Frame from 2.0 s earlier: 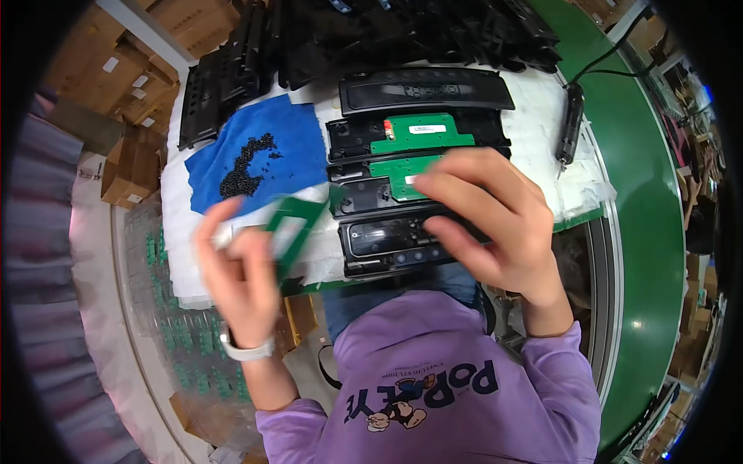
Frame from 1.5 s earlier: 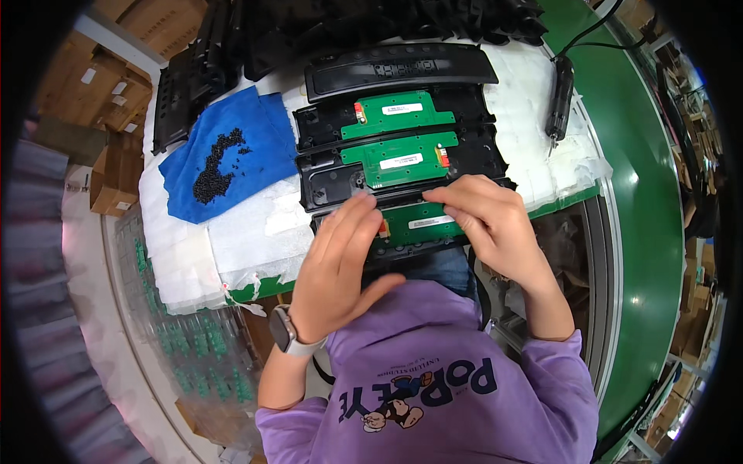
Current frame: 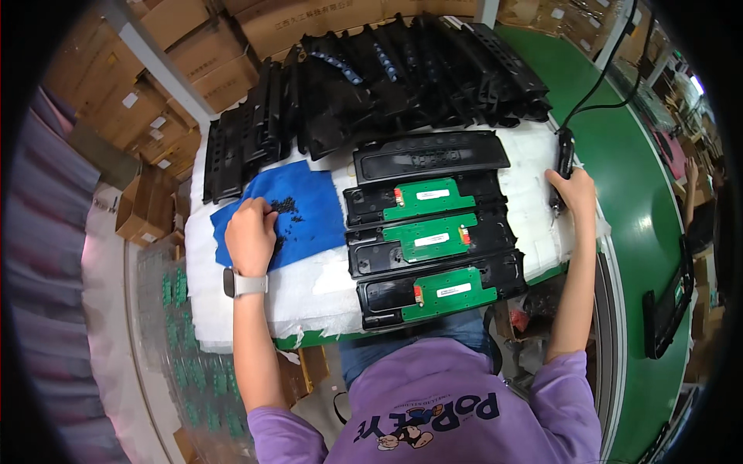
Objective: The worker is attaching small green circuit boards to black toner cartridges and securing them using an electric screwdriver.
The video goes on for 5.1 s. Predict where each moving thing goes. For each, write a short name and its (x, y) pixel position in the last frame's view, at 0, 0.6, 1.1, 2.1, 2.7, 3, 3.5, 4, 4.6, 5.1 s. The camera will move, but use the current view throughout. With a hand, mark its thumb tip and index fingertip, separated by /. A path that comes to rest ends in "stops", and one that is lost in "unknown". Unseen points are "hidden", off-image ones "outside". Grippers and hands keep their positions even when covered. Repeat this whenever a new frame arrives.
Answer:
black electric screwdriver: (562, 166) (606, 165) (483, 18) (442, 47) (447, 67) (435, 82) (420, 90) (417, 103) (449, 72) (448, 79)
left hand: (275, 215)/(268, 216) (268, 186)/(276, 184) (388, 189)/(397, 185) (395, 205)/(401, 196) (381, 200)/(381, 198) (382, 197)/(382, 195) (378, 197)/(381, 188) (376, 191)/(382, 190) (378, 198)/(383, 189) (384, 203)/(383, 190)
right hand: (550, 172)/(571, 184) (613, 182)/(592, 128) (558, 46)/outside (518, 54)/(461, 49) (428, 89)/(412, 84) (396, 120)/(394, 106) (380, 136)/(385, 128) (375, 151)/(383, 141) (497, 55)/(459, 51) (488, 54)/(456, 56)

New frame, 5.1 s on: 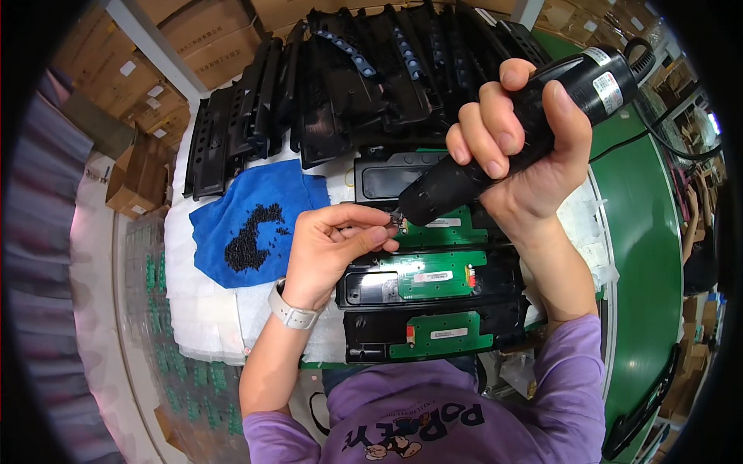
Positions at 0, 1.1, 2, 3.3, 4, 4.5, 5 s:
black electric screwdriver: (522, 133) (505, 141) (546, 149) (512, 113) (504, 129) (558, 154) (555, 161)
left hand: (384, 233)/(385, 216) (347, 194)/(361, 194) (389, 229)/(387, 231) (343, 194)/(359, 201) (363, 205)/(366, 214) (390, 229)/(390, 233) (394, 234)/(394, 239)
right hand: (558, 82)/(517, 75) (430, 193)/(434, 164) (599, 107)/(554, 83) (457, 140)/(449, 126) (440, 171)/(443, 151) (598, 120)/(559, 94) (593, 124)/(551, 105)

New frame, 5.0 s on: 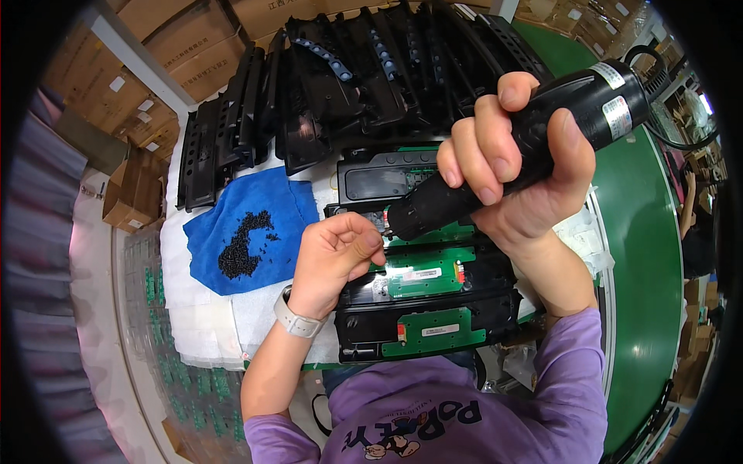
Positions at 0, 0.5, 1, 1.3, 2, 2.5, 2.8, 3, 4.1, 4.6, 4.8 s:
black electric screwdriver: (525, 148) (507, 126) (466, 203) (456, 217) (538, 149) (526, 152) (516, 146) (500, 138) (447, 180) (537, 176) (518, 181)
left hand: (378, 233)/(378, 239) (309, 198)/(333, 204) (333, 202)/(347, 203) (342, 203)/(356, 199) (367, 231)/(364, 240) (380, 238)/(374, 239) (383, 247)/(379, 245) (398, 253)/(384, 239) (390, 254)/(381, 236) (249, 225)/(239, 218) (248, 226)/(245, 220)
right hand: (563, 107)/(515, 92) (446, 171)/(423, 150) (395, 271)/(402, 238) (396, 294)/(384, 251) (617, 145)/(534, 97) (605, 139)/(522, 101) (559, 92)/(508, 83) (502, 92)/(457, 110) (384, 258)/(388, 225) (493, 255)/(459, 170) (449, 261)/(438, 194)

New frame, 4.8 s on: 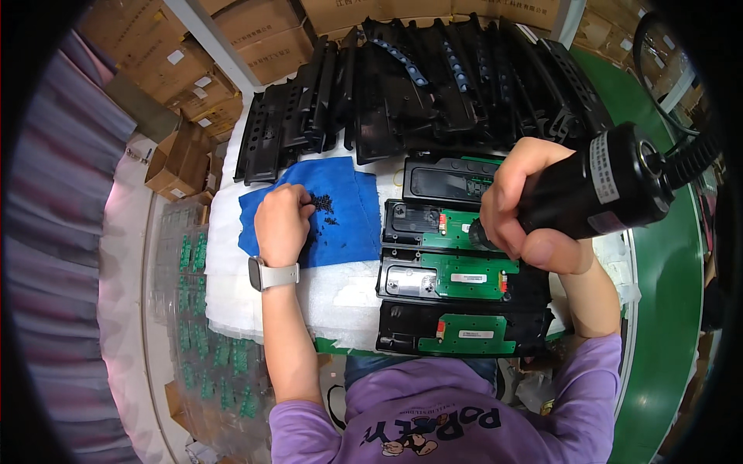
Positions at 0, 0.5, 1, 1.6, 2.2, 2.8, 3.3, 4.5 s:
black electric screwdriver: (575, 193) (581, 175) (599, 176) (596, 190) (573, 181) (515, 181) (461, 197) (555, 159)
left hand: (307, 207)/(305, 201) (325, 175)/(341, 174) (409, 216)/(421, 217) (432, 237)/(442, 235) (432, 242)/(436, 238) (416, 214)/(417, 211) (408, 217)/(415, 206) (427, 226)/(436, 221)
right hand: (513, 253)/(510, 195) (526, 230)/(517, 180) (638, 199)/(575, 145) (668, 205)/(606, 140) (634, 162)/(580, 127) (443, 218)/(444, 186) (394, 259)/(393, 217) (581, 114)/(547, 111)

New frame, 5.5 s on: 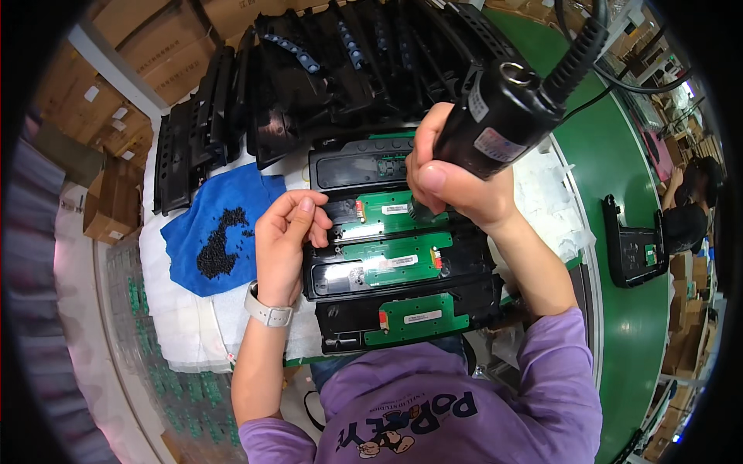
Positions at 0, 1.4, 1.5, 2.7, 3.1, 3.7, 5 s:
black electric screwdriver: (490, 130) (510, 173) (512, 171) (539, 169) (521, 216) (534, 177) (521, 156)
left hand: (311, 200)/(325, 199) (371, 257)/(373, 244) (371, 253)/(372, 242) (304, 203)/(316, 197) (300, 194)/(314, 198) (370, 235)/(370, 240) (305, 208)/(312, 195)
right hand: (414, 173)/(427, 157) (557, 131)/(516, 121) (565, 126)/(524, 116) (472, 197)/(472, 166) (430, 262)/(443, 230) (603, 156)/(557, 129) (456, 194)/(450, 167)

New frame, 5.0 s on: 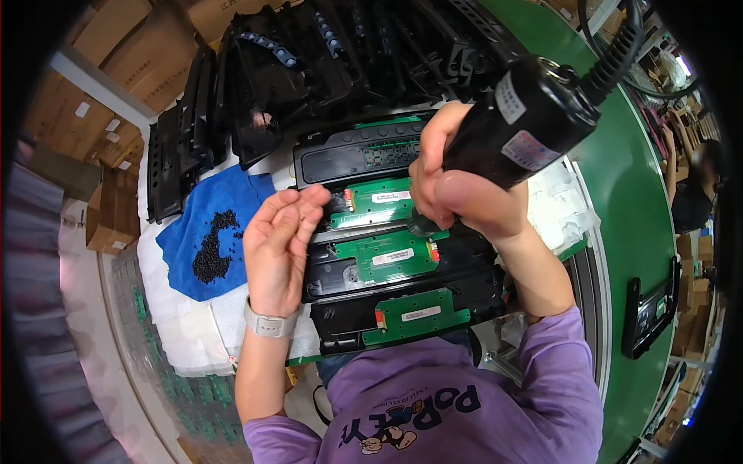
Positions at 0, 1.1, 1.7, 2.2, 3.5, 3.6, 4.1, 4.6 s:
black electric screwdriver: (511, 137) (529, 164) (532, 177) (564, 134) (567, 166) (559, 172) (532, 181) (526, 148)
left hand: (292, 206)/(298, 192) (364, 232)/(359, 237) (363, 234)/(364, 253) (276, 206)/(264, 181) (348, 240)/(340, 226) (357, 252)/(349, 243) (371, 252)/(364, 248) (373, 257)/(363, 226)
right hand: (437, 184)/(433, 153) (611, 146)/(546, 106) (609, 172)/(541, 132) (526, 159)/(497, 124) (632, 178)/(570, 126) (638, 178)/(579, 128) (611, 173)/(554, 130) (462, 197)/(443, 162)

